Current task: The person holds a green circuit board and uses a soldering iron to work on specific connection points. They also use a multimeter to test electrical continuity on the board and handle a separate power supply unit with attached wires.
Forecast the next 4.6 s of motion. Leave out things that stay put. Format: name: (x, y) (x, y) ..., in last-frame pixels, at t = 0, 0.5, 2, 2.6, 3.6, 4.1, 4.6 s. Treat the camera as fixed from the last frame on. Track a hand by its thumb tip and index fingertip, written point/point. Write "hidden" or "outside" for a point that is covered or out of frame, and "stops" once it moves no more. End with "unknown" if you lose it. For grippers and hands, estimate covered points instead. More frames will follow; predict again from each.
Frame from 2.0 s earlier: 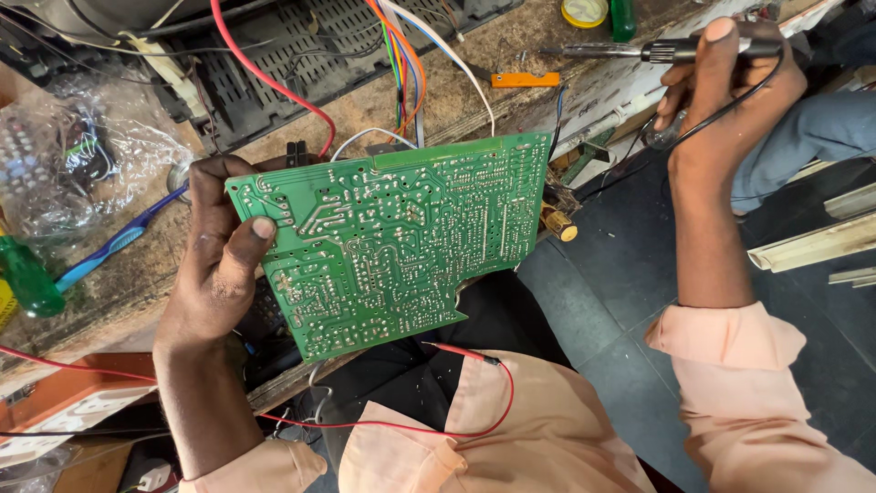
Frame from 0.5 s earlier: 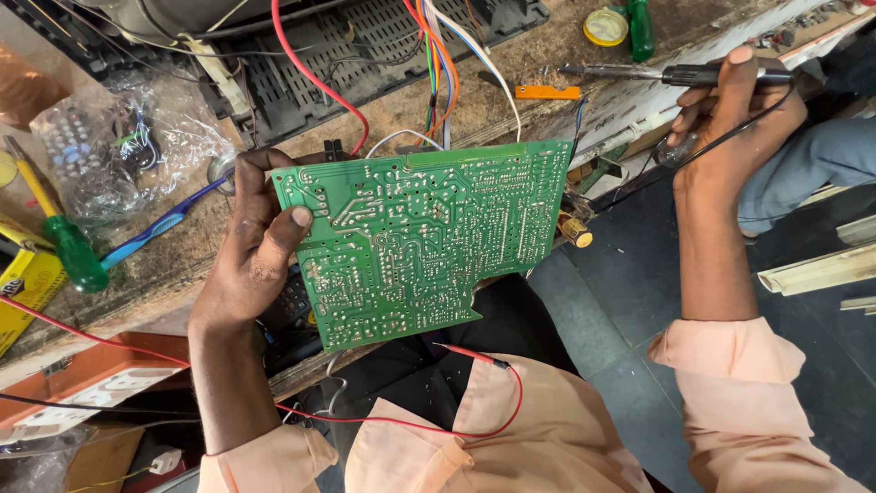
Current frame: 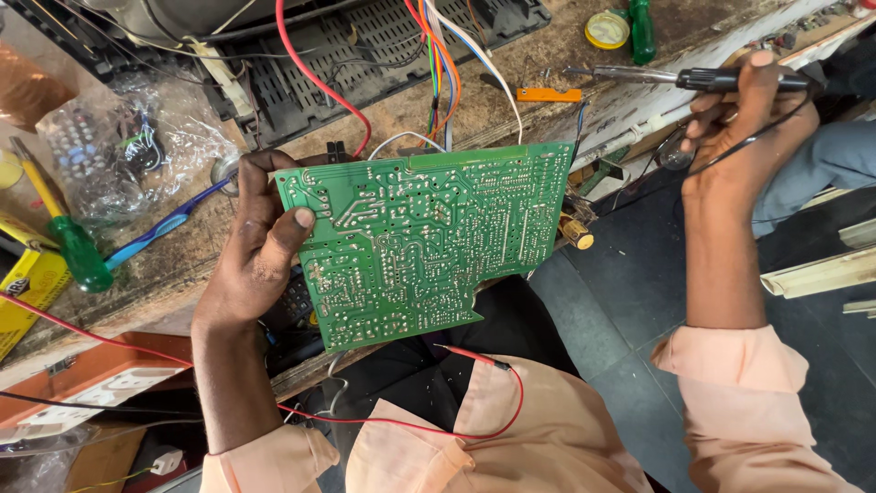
green circuit board: (427, 241) (418, 245) (401, 247) (402, 247) (428, 243) stops
black-handled soldering iron: (694, 78) (722, 93) (478, 188) (479, 190) (711, 63) (687, 66) (685, 66)
right hand: (762, 65)/(736, 82) (801, 79)/(761, 110) (531, 157)/(521, 191) (532, 162)/(521, 194) (784, 51)/(761, 68) (750, 50)/(727, 73) (749, 53)/(729, 72)

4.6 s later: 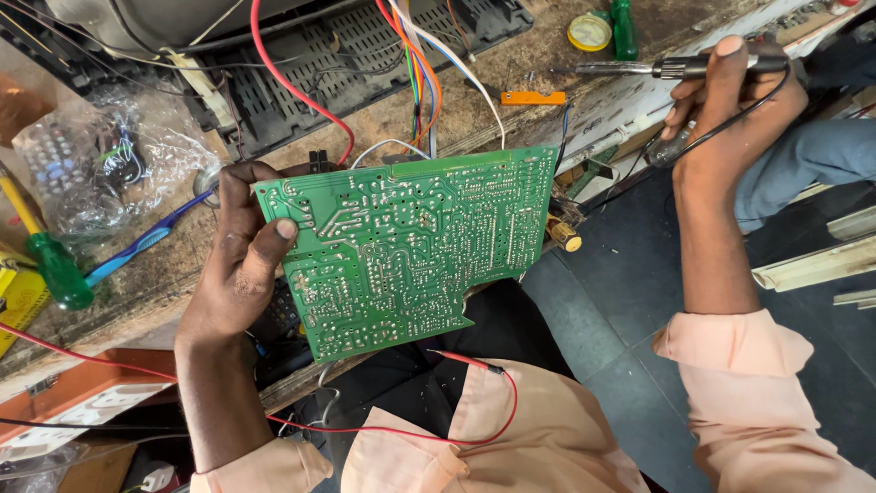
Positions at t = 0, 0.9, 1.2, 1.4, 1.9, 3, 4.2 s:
green circuit board: (411, 249) (406, 247) (407, 247) (407, 247) (412, 245) (393, 246) (403, 230)
black-handled soldering iron: (668, 67) (657, 69) (662, 68) (662, 70) (687, 105) (445, 219) (358, 103)
left hand: (291, 225)/(286, 184) (289, 224)/(283, 184) (288, 224)/(279, 186) (287, 223)/(278, 187) (289, 226)/(275, 179) (284, 225)/(238, 160) (263, 215)/(240, 152)
right hand: (730, 53)/(712, 72) (713, 64)/(716, 64) (731, 42)/(725, 52) (726, 43)/(726, 49) (717, 93)/(692, 116) (493, 205)/(485, 203) (380, 69)/(387, 55)

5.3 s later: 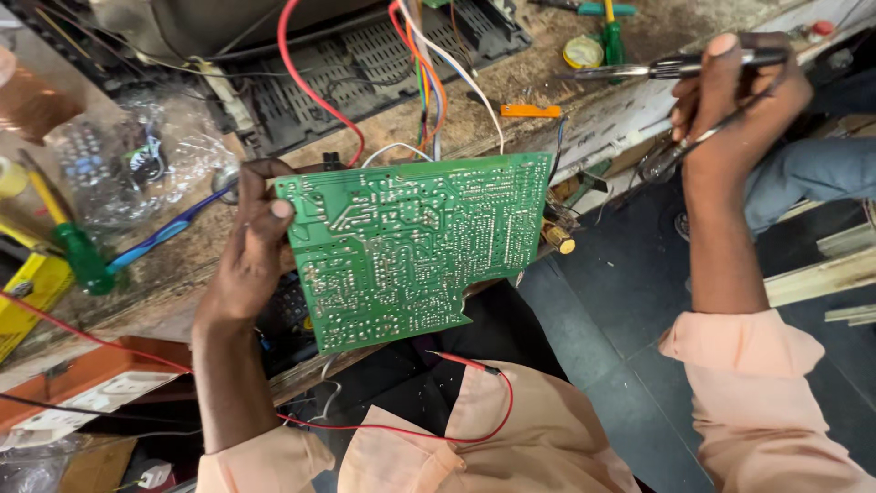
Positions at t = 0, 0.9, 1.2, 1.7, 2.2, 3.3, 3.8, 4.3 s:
green circuit board: (413, 249) (417, 240) (420, 242) (418, 245) (422, 245) (391, 251) (398, 246) (399, 251)
black-handled soldering iron: (667, 67) (654, 73) (656, 84) (660, 95) (672, 103) (454, 222) (464, 218) (509, 215)
right hand: (731, 60)/(728, 68) (710, 64)/(702, 70) (713, 73)/(709, 82) (723, 85)/(697, 108) (698, 106)/(672, 119) (504, 210)/(500, 215) (517, 208)/(506, 216) (571, 210)/(554, 215)

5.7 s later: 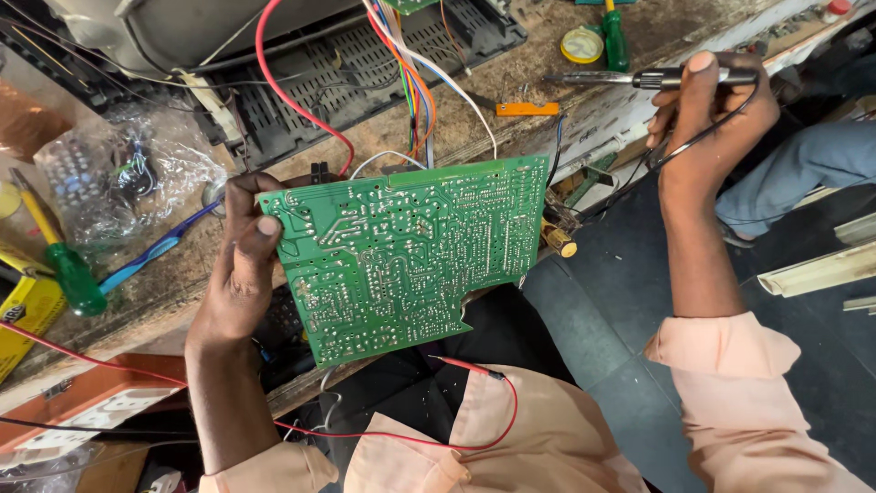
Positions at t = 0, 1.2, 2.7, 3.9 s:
black-handled soldering iron: (652, 78) (619, 103) (529, 206) (656, 90)
left hand: (274, 220)/(283, 198) (271, 221)/(283, 200) (286, 216)/(265, 170) (273, 219)/(285, 199)
right hand: (706, 66)/(694, 81) (655, 104)/(653, 112) (596, 191)/(568, 220) (710, 79)/(694, 94)

